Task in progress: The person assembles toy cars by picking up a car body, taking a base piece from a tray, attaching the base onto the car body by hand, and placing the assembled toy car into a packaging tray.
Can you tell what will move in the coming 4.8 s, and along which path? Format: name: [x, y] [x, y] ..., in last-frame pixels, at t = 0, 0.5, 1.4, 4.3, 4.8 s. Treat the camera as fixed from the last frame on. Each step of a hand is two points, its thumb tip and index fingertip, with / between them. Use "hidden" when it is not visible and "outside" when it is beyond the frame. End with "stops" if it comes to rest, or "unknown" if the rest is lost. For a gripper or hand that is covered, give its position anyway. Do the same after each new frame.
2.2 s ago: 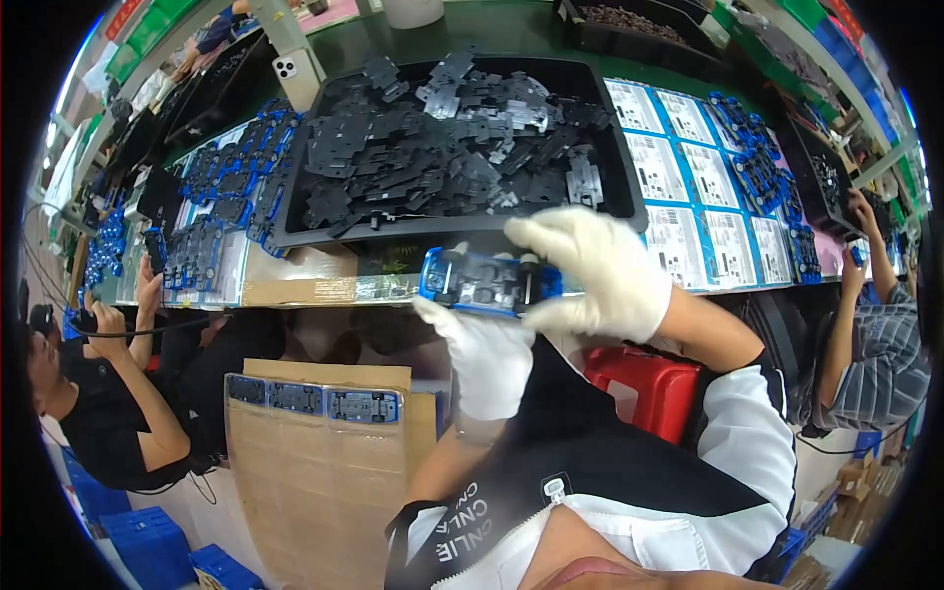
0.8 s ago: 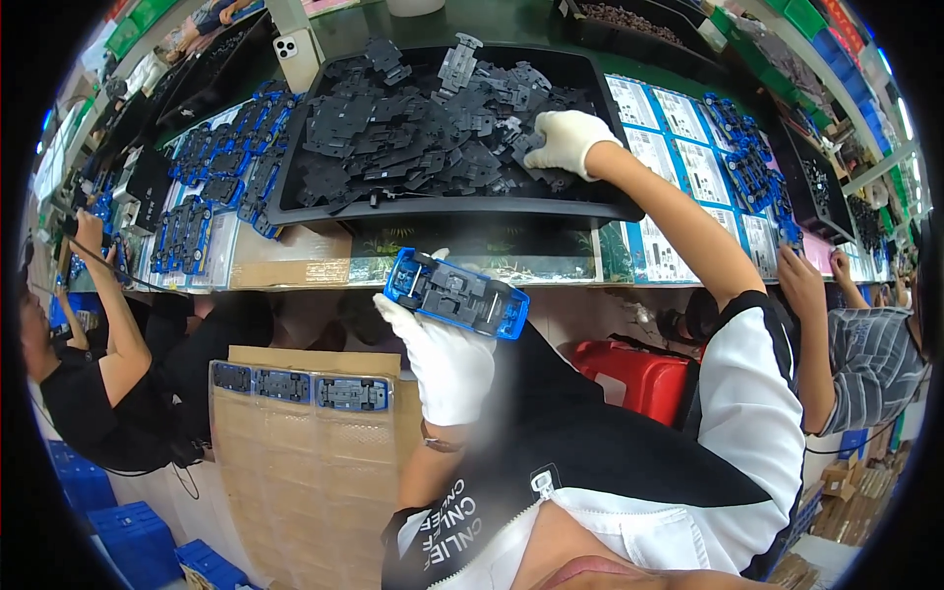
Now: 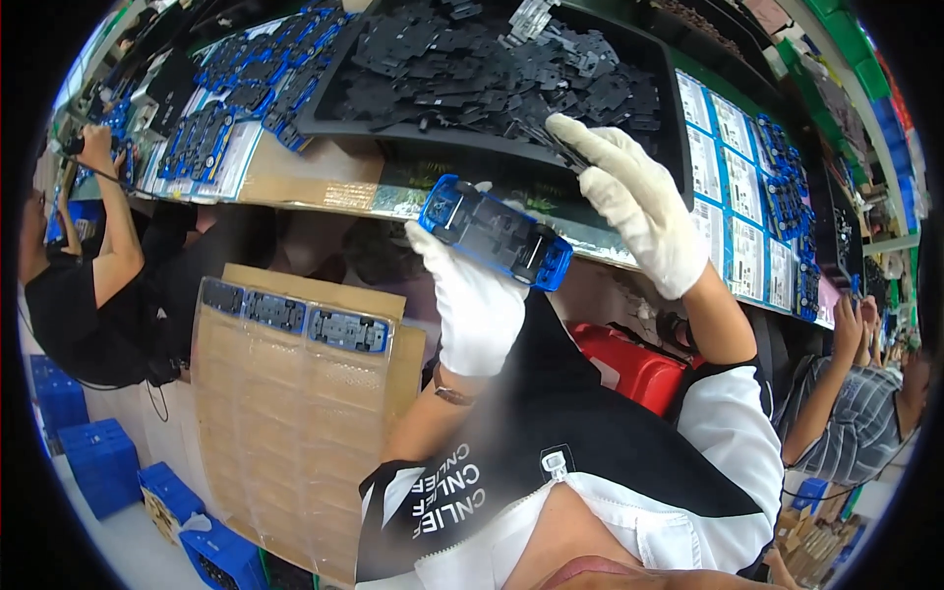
blue toy car body: [494, 233] [474, 246] [482, 239] [218, 336] [218, 336]
blue toy car body: hidden hidden hidden [818, 298] [804, 283]
left hand: [428, 234]/[482, 199] [404, 243]/[470, 204] [415, 241]/[466, 201] [201, 321]/[199, 336] [364, 241]/[355, 200]
right hand: [593, 167]/[566, 123] [612, 103]/[569, 88] [595, 122]/[594, 81] [768, 303]/[785, 300] [782, 284]/[809, 292]

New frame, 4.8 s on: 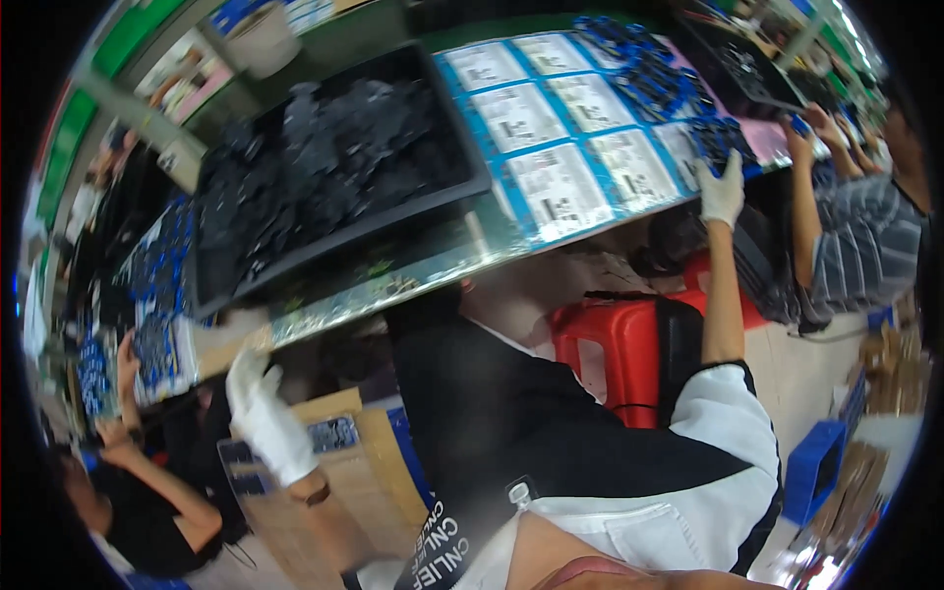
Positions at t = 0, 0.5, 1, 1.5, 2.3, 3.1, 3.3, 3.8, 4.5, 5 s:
blue toy car body: [718, 145] [418, 272] [286, 332] [268, 330] [263, 351] [275, 362] [256, 404] [283, 496] [283, 492] [283, 488]
black plastic base piece: hidden [331, 104] [301, 100] [282, 161] [264, 345] [275, 359] [255, 402] [281, 496] [282, 491] [283, 488]
left hand: [268, 374]/[249, 348] [359, 298]/[408, 233] [254, 368]/[282, 301] [244, 362]/[276, 295] [272, 344]/[286, 309] [271, 353]/[277, 331] [277, 383]/[261, 367] [282, 490]/[279, 490] [285, 494]/[288, 492] [274, 403]/[264, 385]
right hand: [698, 161]/[734, 149] [475, 316]/[469, 212] [294, 126]/[332, 103] [260, 91]/[279, 63] [311, 355]/[281, 327] [332, 354]/[321, 309] [323, 378]/[314, 325] [389, 323]/[380, 305] [651, 139]/[667, 116] [634, 103]/[660, 79]

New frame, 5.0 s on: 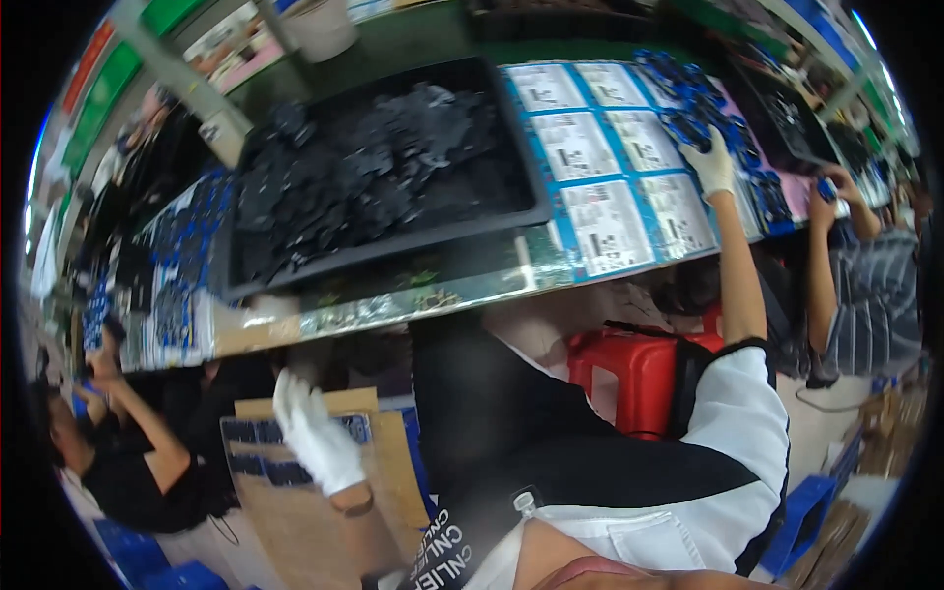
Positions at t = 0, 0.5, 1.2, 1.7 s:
blue toy car body: [689, 130] [423, 272] [338, 322] [372, 314]
black plastic base piece: hidden hidden [369, 130] [334, 324]
left hand: [295, 395]/[286, 375] [461, 287]/[398, 249] [279, 361]/[312, 293] [407, 317]/[335, 312]
right hand: [681, 146]/[708, 125] [463, 302]/[441, 212] [389, 142]/[385, 126] [370, 339]/[324, 295]

